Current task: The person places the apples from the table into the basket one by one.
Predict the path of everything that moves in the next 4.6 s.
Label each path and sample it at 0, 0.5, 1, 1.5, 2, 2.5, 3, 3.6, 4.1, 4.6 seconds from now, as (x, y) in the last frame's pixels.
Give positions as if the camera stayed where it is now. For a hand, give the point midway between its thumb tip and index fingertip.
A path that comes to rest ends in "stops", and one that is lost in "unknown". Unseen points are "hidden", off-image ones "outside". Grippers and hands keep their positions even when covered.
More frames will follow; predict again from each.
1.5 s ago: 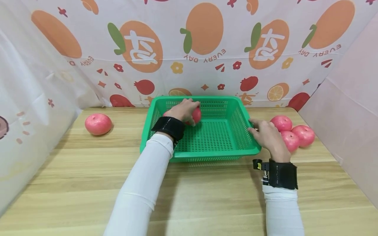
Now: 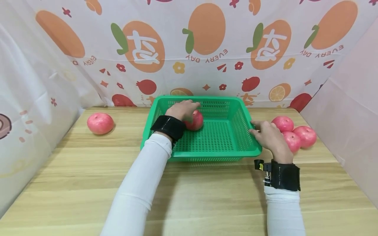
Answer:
left hand: (186, 112) (180, 105) (170, 103) (158, 100) (149, 102) (141, 103) (139, 106) (130, 108) (122, 111) (117, 111)

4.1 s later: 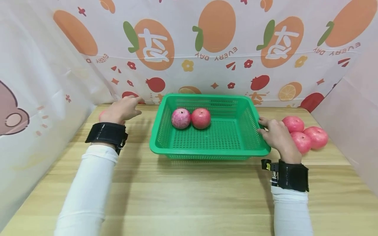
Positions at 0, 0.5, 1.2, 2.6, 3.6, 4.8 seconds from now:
red apple: (109, 119) (109, 119) hidden (111, 119) (112, 119) (124, 106)
left hand: (131, 108) (127, 108) (117, 111) (109, 118) (109, 119) (120, 107)

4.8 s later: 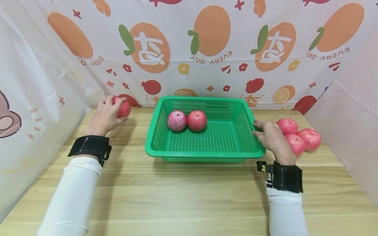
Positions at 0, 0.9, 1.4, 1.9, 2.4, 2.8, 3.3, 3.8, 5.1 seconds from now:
red apple: (119, 108) (126, 101) (131, 97) (135, 95) (139, 94) (144, 93) (149, 91) (157, 90) (173, 92)
left hand: (115, 109) (123, 103) (126, 100) (131, 98) (135, 97) (140, 95) (145, 96) (152, 93) (170, 97)

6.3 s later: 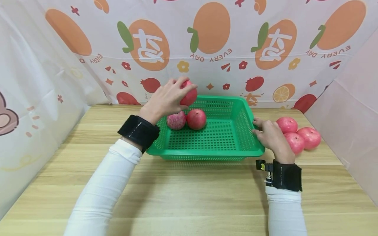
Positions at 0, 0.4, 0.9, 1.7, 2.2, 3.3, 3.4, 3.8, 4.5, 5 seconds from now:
red apple: (187, 93) (190, 94) (196, 94) (201, 99) (205, 100) (211, 104) (211, 104) (214, 108) (216, 110) (218, 113)
left hand: (182, 99) (187, 100) (193, 101) (197, 105) (201, 106) (206, 109) (206, 110) (209, 113) (211, 114) (213, 117)

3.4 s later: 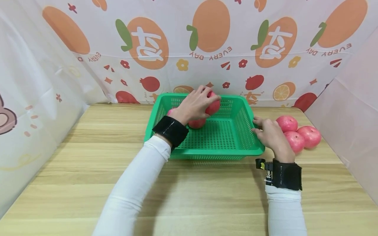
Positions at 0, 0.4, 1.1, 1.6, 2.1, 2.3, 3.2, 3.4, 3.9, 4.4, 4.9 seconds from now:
red apple: (211, 103) (214, 106) (216, 109) (217, 112) (219, 116) (220, 118) (218, 119) stops
left hand: (206, 109) (209, 111) (211, 113) (212, 116) (213, 119) (213, 118) (213, 116) (213, 116) (212, 115) (207, 109) (198, 107)

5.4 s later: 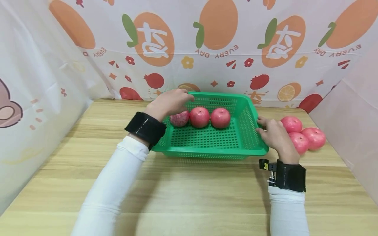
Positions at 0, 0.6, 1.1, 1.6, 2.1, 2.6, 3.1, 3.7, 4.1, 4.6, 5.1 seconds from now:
left hand: (179, 107) (148, 115) stops
right hand: (247, 125) (247, 125) (247, 125) (247, 124) (247, 124) (250, 121) (261, 119) (271, 121) (272, 122) (279, 123) (280, 124)

